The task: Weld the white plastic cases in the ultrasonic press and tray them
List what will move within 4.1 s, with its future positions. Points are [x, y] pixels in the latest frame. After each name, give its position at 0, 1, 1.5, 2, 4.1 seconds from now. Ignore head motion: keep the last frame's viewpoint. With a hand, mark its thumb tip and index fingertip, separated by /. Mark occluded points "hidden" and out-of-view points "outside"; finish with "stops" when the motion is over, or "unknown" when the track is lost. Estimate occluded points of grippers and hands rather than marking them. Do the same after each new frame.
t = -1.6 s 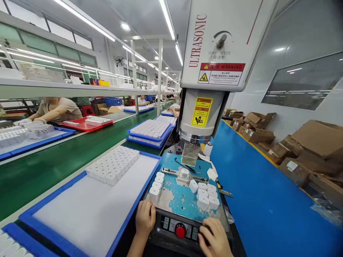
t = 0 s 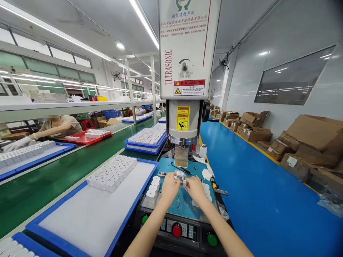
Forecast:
white plastic case: [180, 175] [179, 171] [171, 171] [166, 184] [163, 183]
white plastic case: [185, 183] [179, 197] [187, 174] [178, 174] hidden
left hand: [177, 179]/[177, 177] [182, 172]/[178, 170] [172, 172]/[169, 168] [166, 184]/[164, 181] [152, 222]/[153, 231]
right hand: [190, 185]/[187, 188] [184, 202]/[177, 199] [191, 174]/[187, 173] [184, 173]/[179, 174] unknown

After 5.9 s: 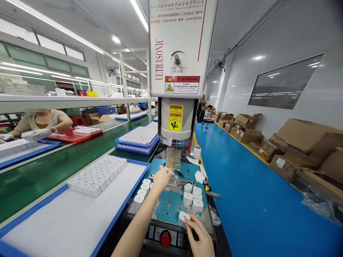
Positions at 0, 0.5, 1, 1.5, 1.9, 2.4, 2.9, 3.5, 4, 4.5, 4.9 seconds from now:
white plastic case: [170, 173] [154, 194] [152, 192] stops
white plastic case: [184, 218] [183, 216] [178, 176] [170, 178] [169, 180] hidden hidden [171, 176] [169, 173] [153, 199] [151, 199]
white plastic case: [188, 198] [188, 198] [188, 198] [188, 198] [188, 198] [188, 198] [186, 197] [178, 206] [178, 206] [177, 192] [175, 177]
left hand: [170, 171]/[165, 170] [155, 199]/[151, 191] [155, 198]/[154, 201] [154, 205]/[155, 210] [143, 220]/[139, 234] [144, 222]/[135, 235] [159, 211]/[154, 226] [172, 189]/[177, 179] [172, 182]/[174, 171] [156, 214]/[158, 199] [155, 216]/[157, 201]
right hand: [187, 225]/[184, 221] [185, 226]/[183, 221] [182, 176]/[179, 176] [175, 177]/[172, 178] [181, 187]/[178, 187] [186, 226]/[182, 219] [191, 200]/[188, 202] [181, 211]/[178, 211] [182, 212]/[178, 209] [181, 198]/[179, 195] [178, 177]/[176, 178]

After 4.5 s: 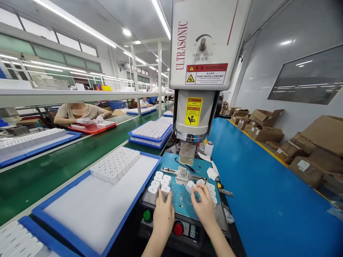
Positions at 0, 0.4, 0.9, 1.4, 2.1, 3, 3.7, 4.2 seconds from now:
white plastic case: [190, 186] [187, 171] [181, 172] [181, 173] hidden [183, 170] [171, 189] [163, 197]
white plastic case: [200, 183] [200, 183] [200, 183] [200, 183] [199, 184] [188, 198] [186, 197] [194, 173]
left hand: [169, 204]/[171, 191] [167, 206]/[169, 192] [166, 207]/[168, 194] [160, 213]/[164, 209] [162, 226]/[168, 226] [188, 182]/[189, 172] [179, 200]/[179, 190] [169, 210]/[171, 195]
right hand: [194, 192]/[192, 190] [190, 172]/[188, 172] [185, 171]/[183, 173] [190, 203]/[187, 200] [205, 186]/[200, 181] [189, 202]/[186, 199] [190, 202]/[187, 197] [197, 176]/[194, 172]

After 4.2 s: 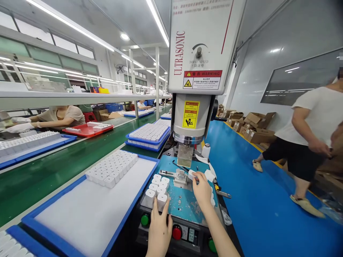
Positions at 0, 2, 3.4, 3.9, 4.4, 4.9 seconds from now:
white plastic case: [192, 175] hidden [182, 171] [181, 173] [177, 186] [175, 188]
white plastic case: hidden [208, 202] [208, 203] [208, 203] [201, 199] [181, 173]
right hand: [195, 178]/[192, 175] [209, 208]/[210, 202] [209, 210]/[207, 205] [209, 210]/[206, 205] [204, 203]/[201, 199] [186, 174]/[183, 172]

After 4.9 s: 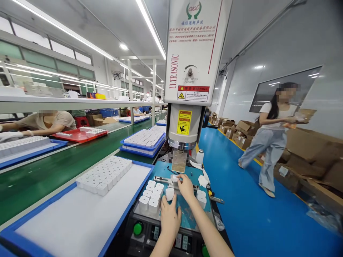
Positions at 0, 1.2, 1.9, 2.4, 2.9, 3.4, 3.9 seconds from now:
white plastic case: [175, 178] [175, 180] hidden hidden [178, 177] [176, 173] [169, 196]
left hand: [175, 207]/[175, 194] [163, 230]/[167, 225] [153, 236]/[154, 244] [164, 200]/[164, 199] [184, 186]/[181, 180] [181, 182]/[180, 177] [173, 207]/[175, 197]
right hand: [181, 179]/[178, 178] [195, 224]/[192, 220] [208, 214]/[208, 209] [203, 204]/[202, 203] stops

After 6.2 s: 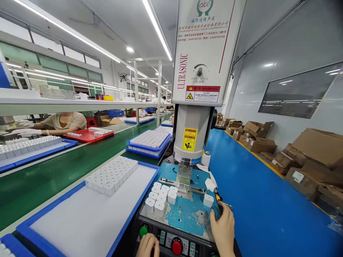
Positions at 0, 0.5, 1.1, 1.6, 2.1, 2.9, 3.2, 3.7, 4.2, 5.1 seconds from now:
white plastic case: hidden hidden [183, 183] [183, 180] [183, 196] [173, 205] stops
white plastic case: [208, 201] [208, 201] [204, 199] [202, 197] [202, 198] [194, 188] [187, 183] [183, 183] [183, 185] hidden
right hand: [214, 210]/[218, 204] [209, 210]/[213, 200] [203, 199]/[208, 193] [206, 201]/[206, 196] [206, 201]/[206, 195] [196, 189]/[197, 185] [189, 184]/[189, 180] [186, 184]/[186, 180] [192, 187]/[192, 183] [206, 241]/[204, 233]

